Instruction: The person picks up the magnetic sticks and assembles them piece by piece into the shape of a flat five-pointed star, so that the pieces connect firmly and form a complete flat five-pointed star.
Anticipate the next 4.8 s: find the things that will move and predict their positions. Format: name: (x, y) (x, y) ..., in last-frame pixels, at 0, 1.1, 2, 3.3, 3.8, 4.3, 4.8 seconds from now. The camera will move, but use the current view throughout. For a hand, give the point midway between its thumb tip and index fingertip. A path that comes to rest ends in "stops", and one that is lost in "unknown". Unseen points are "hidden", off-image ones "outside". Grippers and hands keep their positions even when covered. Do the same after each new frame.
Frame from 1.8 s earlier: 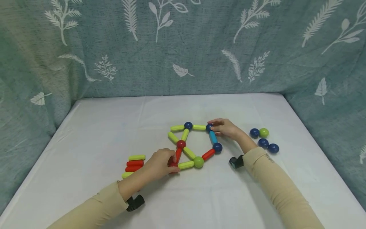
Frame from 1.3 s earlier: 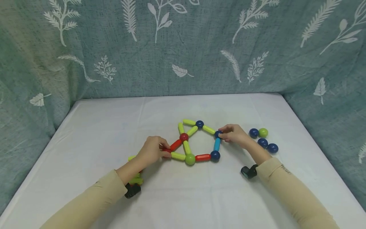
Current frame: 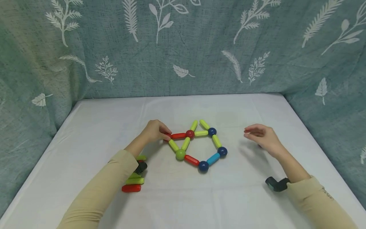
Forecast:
green magnetic ball: hidden (265, 133) (212, 114) (198, 119) (198, 118) (198, 118) (183, 119)
left hand: (164, 136) (164, 136) (164, 136) (165, 136) (165, 136) (165, 136) (164, 149)
right hand: (235, 132) (255, 130) (203, 113) (195, 118) (215, 145) (214, 148) (213, 134)

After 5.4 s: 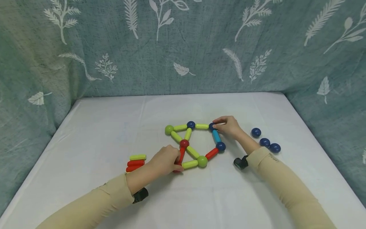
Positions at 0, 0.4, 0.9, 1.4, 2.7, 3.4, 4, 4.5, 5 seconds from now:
lime green magnetic stick: (138, 157) (138, 157) (138, 157) (138, 156) (188, 114) (196, 119) stops
left hand: (173, 167) (167, 164) (132, 156) (129, 155) (179, 116) (187, 121) (176, 124) (162, 128) (162, 128)
right hand: (206, 124) (206, 123) (206, 124) (206, 124) (205, 123) (203, 124) (203, 124) (203, 124) (210, 138)

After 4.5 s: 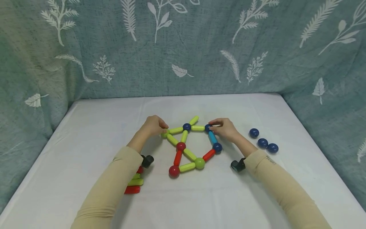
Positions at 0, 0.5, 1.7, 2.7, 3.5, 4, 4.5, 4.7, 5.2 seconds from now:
magnetic stick and ball star frame: (191, 146) (191, 146) (196, 147) stops
green magnetic ball: (165, 134) (165, 134) (172, 164) (175, 168) stops
lime green magnetic stick: (194, 121) (194, 121) (175, 130) (172, 135) stops
red magnetic stick: (133, 165) (133, 165) (133, 165) hidden (136, 165) (160, 130) (176, 125) stops
left hand: (161, 130) (160, 130) (166, 161) (154, 158) (127, 163) (150, 130) (166, 124) stops
right hand: (202, 126) (208, 139) (203, 125) stops

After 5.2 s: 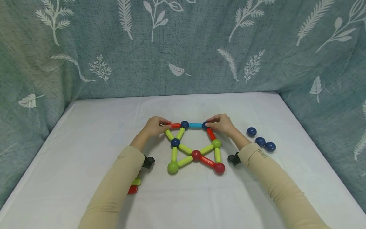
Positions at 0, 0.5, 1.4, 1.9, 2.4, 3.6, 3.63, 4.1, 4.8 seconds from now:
green magnetic ball: (173, 168) (173, 168) (169, 164) (162, 144) (164, 136) stops
lime green magnetic stick: (169, 135) (169, 135) (170, 131) (185, 122) (192, 122) stops
red magnetic stick: (174, 126) (174, 126) (176, 124) (195, 120) (202, 122) stops
dark blue magnetic ball: (252, 132) (252, 132) (252, 132) (252, 132) (252, 132) (252, 131) (252, 131) (247, 125) (202, 110)
left hand: (164, 124) (163, 138) (165, 162) (158, 142) (159, 134) stops
right hand: (199, 123) (198, 123) (199, 124) (208, 139) (209, 147) (241, 130) (241, 130) (237, 124) (194, 110)

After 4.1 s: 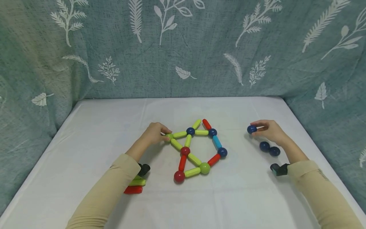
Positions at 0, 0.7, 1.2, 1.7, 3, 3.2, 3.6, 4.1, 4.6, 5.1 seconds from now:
green magnetic ball: (169, 137) (169, 137) (169, 137) (169, 137) (169, 138) (166, 144) (170, 164) (179, 170) stops
lime green magnetic stick: (197, 125) (197, 125) (197, 125) (197, 125) (197, 125) (190, 124) (176, 132) (173, 139) stops
red magnetic stick: (207, 125) (207, 125) (207, 125) (207, 125) (207, 125) (200, 123) (184, 126) (178, 130) stops
dark blue magnetic ball: (252, 129) (207, 113) (201, 116) (201, 116) (201, 116) (193, 116) (174, 123) (167, 130) stops
left hand: (164, 135) (164, 135) (164, 136) (164, 136) (164, 137) (162, 142) (164, 164) (173, 173) (138, 167) (130, 169)
right hand: (241, 128) (199, 113) (194, 116) (197, 115) (214, 148) (213, 143) (208, 132) (204, 126) stops

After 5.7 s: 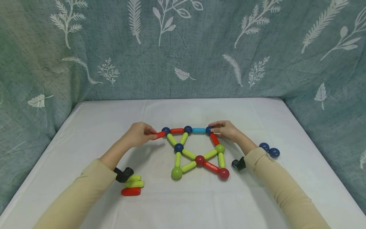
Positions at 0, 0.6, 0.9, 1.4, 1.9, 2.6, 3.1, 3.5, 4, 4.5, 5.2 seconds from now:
green magnetic ball: (177, 173) (177, 173) (177, 173) (177, 173) (177, 173) (177, 173) (177, 173) (186, 178) (202, 178) (207, 176) (222, 170)
lime green magnetic stick: (172, 140) (172, 140) (172, 140) (172, 140) (172, 140) (172, 140) (172, 140) (169, 147) (171, 157) (174, 159) (185, 165)
red magnetic stick: (177, 131) (177, 131) (177, 131) (177, 131) (177, 131) (177, 131) (177, 131) (171, 136) (167, 147) (169, 148) (175, 156)
dark blue magnetic ball: (166, 131) (166, 131) (166, 131) (166, 132) (166, 132) (166, 133) (166, 132) (160, 141) (159, 156) (162, 159) (172, 169)
red magnetic stick: (160, 135) (193, 119) (193, 121) (192, 121) (192, 121) (192, 121) (192, 121) (182, 123) (172, 128) (171, 130) (171, 138)
left hand: (151, 135) (184, 121) (184, 122) (180, 121) (161, 128) (161, 129) (162, 129) (156, 138) (155, 152) (158, 157) (153, 166)
right hand: (203, 127) (202, 128) (203, 127) (203, 127) (202, 127) (215, 141) (212, 167) (217, 157) (218, 141) (220, 140) (220, 131)

